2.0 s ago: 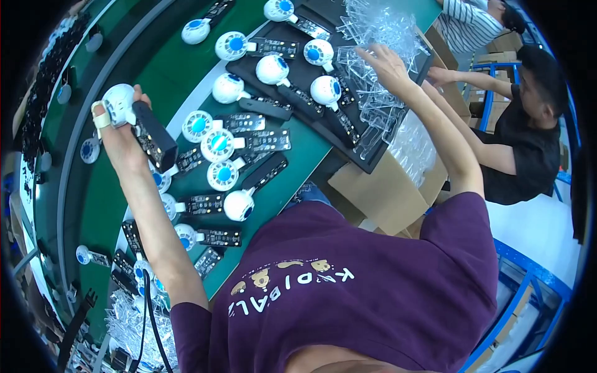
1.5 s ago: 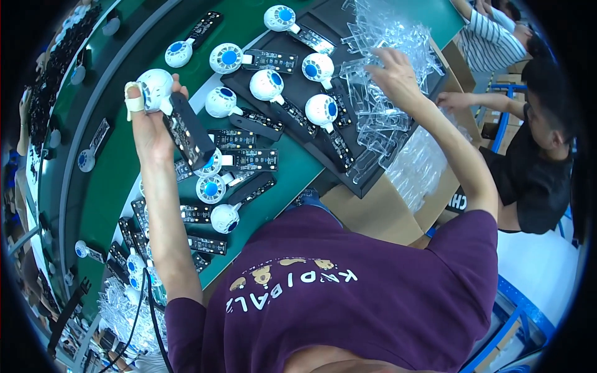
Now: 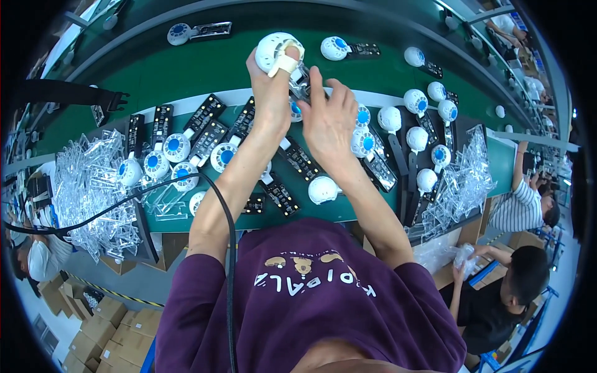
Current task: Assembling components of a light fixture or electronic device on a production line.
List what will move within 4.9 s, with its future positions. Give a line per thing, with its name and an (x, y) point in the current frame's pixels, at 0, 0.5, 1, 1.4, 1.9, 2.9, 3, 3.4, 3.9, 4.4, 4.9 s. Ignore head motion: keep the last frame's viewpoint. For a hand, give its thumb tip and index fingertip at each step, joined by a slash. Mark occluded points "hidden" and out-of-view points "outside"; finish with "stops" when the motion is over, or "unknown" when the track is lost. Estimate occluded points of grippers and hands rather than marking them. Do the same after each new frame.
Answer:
white-headed handheld fan with black circuit handle: (289, 67) (265, 71) (190, 54) (144, 58) stops
white-headed handheld fan with black circuit handle: (348, 48) (348, 48) (348, 48) (348, 48) (350, 39) (343, 109) (342, 109) (320, 92) (324, 82) (303, 73) (164, 62)
white-headed handheld fan with black circuit handle: (442, 92) (442, 92) (449, 82) (332, 61) stops
clear plastic cover: (301, 82) (294, 81) (202, 67) (145, 70) stops
clear plastic cover: hidden hidden hidden hidden (457, 155) (355, 127) (353, 126) (343, 108) (346, 95) (334, 81) (165, 79)
left hand: (291, 51)/(273, 50) (275, 53)/(273, 46) (218, 33)/(215, 38) (253, 32)/(242, 47) (293, 24)/(267, 0) (317, 63)/(317, 67) (314, 64)/(316, 69) (298, 56)/(295, 59) (307, 68)/(316, 63) (290, 80)/(281, 66) (154, 63)/(137, 64)
right hand: (307, 105)/(319, 71) (319, 58)/(309, 63) (407, 77)/(403, 75) (464, 160)/(468, 153) (457, 154)/(460, 149) (346, 124)/(335, 102) (347, 124)/(334, 99) (334, 116)/(340, 86) (324, 115)/(334, 78) (320, 68)/(306, 83) (461, 166)/(459, 153)

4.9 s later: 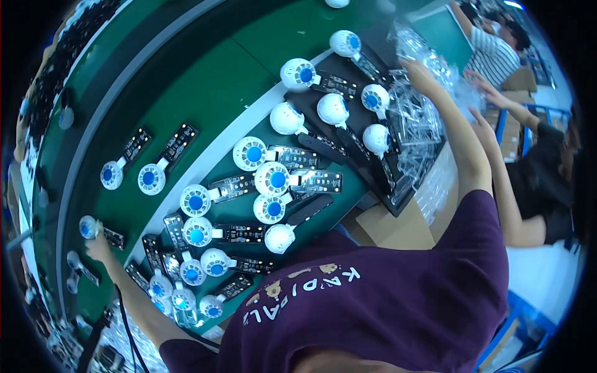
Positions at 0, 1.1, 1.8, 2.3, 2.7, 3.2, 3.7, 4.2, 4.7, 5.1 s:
white-headed handheld fan with black circuit handle: (100, 233) (89, 298) stops
white-headed handheld fan with black circuit handle: (124, 161) (128, 184) (132, 205) (145, 191) (156, 129) (108, 183) stops
white-headed handheld fan with black circuit handle: (165, 162) (165, 162) (165, 162) (165, 162) (125, 234) (109, 211) (184, 162) (226, 165) (187, 178) (180, 162)
clear plastic cover: (113, 239) (96, 293) (96, 293) (96, 293) (96, 293) (96, 293) hidden hidden hidden hidden
clear plastic cover: hidden (120, 217) (136, 226) (145, 219) (151, 134) (99, 233) stops
clear plastic cover: hidden hidden hidden hidden hidden (390, 65) (398, 64) (291, 143) (210, 177) (202, 161)
left hand: (97, 228)/(89, 240) (108, 171)/(107, 168) (123, 214)/(123, 187) (141, 189)/(129, 181) (114, 238)/(113, 244) (93, 213)/(89, 213) (140, 172)/(140, 145) (183, 162)/(189, 140) (147, 177)/(150, 165) (150, 182)/(152, 160)
right hand: (411, 77)/(400, 63) (162, 165)/(135, 150) (172, 190)/(136, 184) (165, 122)/(164, 143) (179, 87)/(183, 85) (393, 66)/(395, 63) (411, 69)/(406, 55) (315, 150)/(286, 135) (224, 212)/(202, 179) (222, 188)/(196, 164)

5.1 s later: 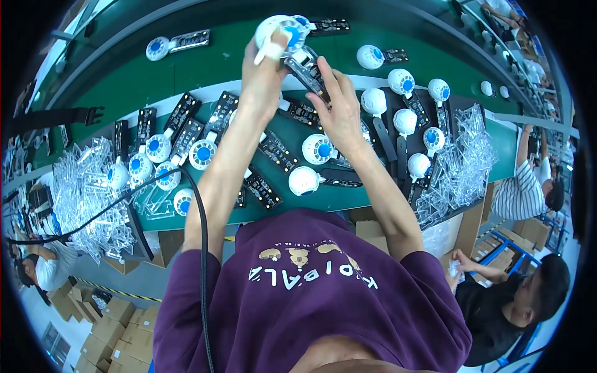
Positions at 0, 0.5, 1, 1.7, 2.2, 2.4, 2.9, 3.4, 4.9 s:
white-headed handheld fan with black circuit handle: (295, 56) (297, 87) (251, 58) (146, 70) stops
white-headed handheld fan with black circuit handle: (319, 25) (319, 25) (319, 25) (230, 31) (256, 26) (289, 49) (285, 48) (298, 52) (221, 28)
clear plastic cover: (307, 71) (328, 87) (281, 72) (154, 79) stops
clear plastic cover: hidden hidden hidden (458, 123) (383, 65) (316, 56) (303, 64) (327, 69) (249, 37)
left hand: (286, 38)/(282, 35) (338, 78)/(321, 60) (291, 39)/(284, 37) (218, 19)/(209, 35) outside (290, 15)/(268, 12) (287, 16)/(261, 13) (292, 28)/(289, 21) (205, 29)/(178, 31)
right hand: (310, 97)/(320, 61) (368, 73)/(344, 72) (421, 102)/(421, 94) (454, 142)/(448, 132) (394, 89)/(402, 58) (323, 79)/(332, 40) (304, 88)/(316, 51) (322, 88)/(338, 54) (443, 155)/(446, 156)

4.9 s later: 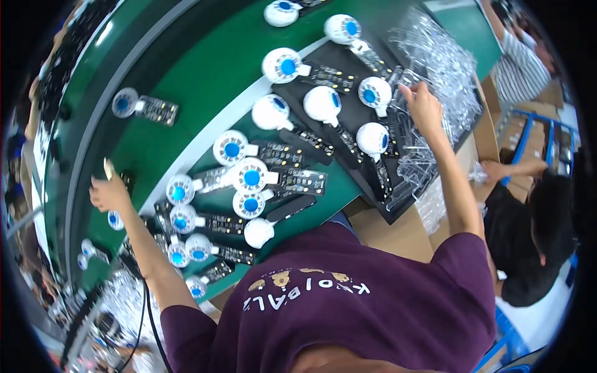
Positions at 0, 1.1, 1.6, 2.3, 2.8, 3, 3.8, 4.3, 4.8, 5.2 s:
white-headed handheld fan with black circuit handle: (119, 205) (139, 196) (154, 187) (223, 182) (126, 144) (124, 159) (93, 279) stops
white-headed handheld fan with black circuit handle: (293, 9) (293, 9) (293, 9) (293, 9) (293, 9) (293, 9) (140, 168) (193, 160) (192, 170) (176, 188)
clear plastic cover: (403, 89) (143, 209) (172, 199) (251, 153) (151, 141) (137, 166) (111, 252) stops
clear plastic cover: hidden hidden hidden hidden hidden (398, 53) (301, 87) (188, 204) (204, 209) (178, 250)
left hand: (110, 161)/(97, 178) (110, 171)/(115, 161) (130, 152)/(134, 140) (242, 144)/(219, 125) (125, 125)/(127, 123) (124, 152)/(121, 161) (134, 126)/(120, 128) (164, 110)/(177, 106) (181, 102)/(181, 105) (179, 129)/(188, 106)
right hand: (402, 93)/(407, 90) (175, 177)/(164, 132) (203, 168)/(184, 135) (277, 86)/(255, 113) (381, 62)/(385, 45) (394, 71)/(392, 55) (346, 57)/(332, 41) (252, 151)/(220, 151) (252, 165)/(224, 149) (246, 153)/(229, 118)

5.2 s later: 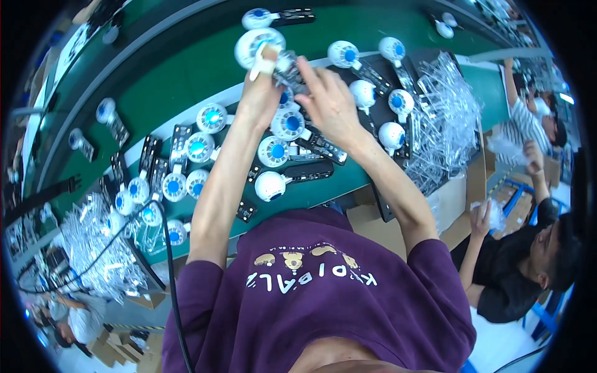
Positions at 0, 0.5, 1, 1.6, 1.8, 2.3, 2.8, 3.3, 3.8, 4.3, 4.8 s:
white-headed handheld fan with black circuit handle: (274, 63) (336, 83) (202, 49) (147, 86) stops
white-headed handheld fan with black circuit handle: (274, 18) (274, 18) (274, 18) (211, 29) (237, 37) (335, 82) (355, 69) (358, 60) (345, 70) (370, 119) (368, 115)
clear plastic cover: (290, 75) (368, 86) (210, 64) (161, 89) stops
clear plastic cover: hidden hidden (417, 121) (429, 104) (376, 48) (351, 64) (353, 86) (356, 82) (358, 85) (381, 116) (375, 109)
left hand: (267, 48)/(269, 43) (336, 80)/(320, 61) (167, 60)/(162, 66) (198, 30)/(192, 39) (199, 39)/(208, 37) (310, 40)/(318, 43) (339, 39)/(333, 41) (350, 40)/(333, 33) (353, 72)/(340, 61) (396, 131)/(372, 93) (389, 117)/(374, 89)
right hand: (300, 97)/(307, 60) (362, 78)/(336, 81) (415, 123)/(421, 125) (429, 111)/(425, 106) (386, 63)/(382, 57) (357, 72)/(371, 47) (352, 103)/(370, 75) (355, 100)/(372, 65) (369, 92)/(368, 81) (411, 91)/(376, 97) (391, 83)/(372, 91)

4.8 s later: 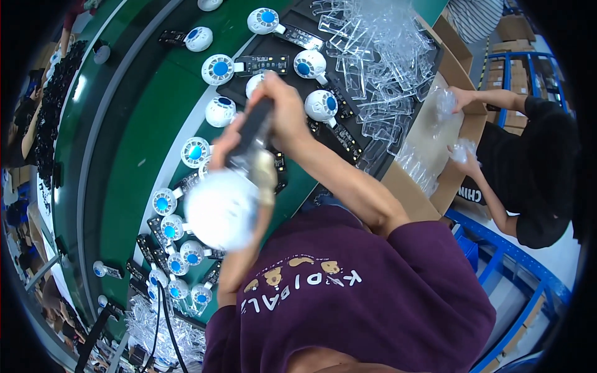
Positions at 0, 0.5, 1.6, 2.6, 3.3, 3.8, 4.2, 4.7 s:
white-headed handheld fan with black circuit handle: (238, 172) (128, 144) (106, 226) stops
white-headed handheld fan with black circuit handle: (188, 39) (188, 39) (127, 175) (172, 123) (116, 183) stops
white-headed handheld fan with black circuit handle: (212, 3) (212, 3) (212, 3) (212, 3) (142, 84) (156, 91) (193, 92) (210, 75)
clear plastic cover: (256, 135) (143, 154) (114, 227) stops
clear plastic cover: hidden (358, 69) (166, 132) (204, 122) (125, 179) stops
clear plastic cover: hidden hidden hidden hidden (360, 84) (296, 239) (275, 264) (201, 125)
left hand: (264, 147)/(231, 127) (132, 116)/(117, 131) (94, 191)/(109, 145) (163, 114)/(163, 104) (121, 89)/(125, 105) (99, 130)/(102, 120) (123, 141)/(130, 125) (147, 109)/(145, 106)
right hand: (267, 74)/(252, 100) (351, 80)/(366, 74) (166, 170)/(148, 140) (257, 77)/(256, 85) (361, 71)/(358, 49) (312, 252)/(288, 243) (308, 266)/(288, 265) (231, 137)/(208, 108)

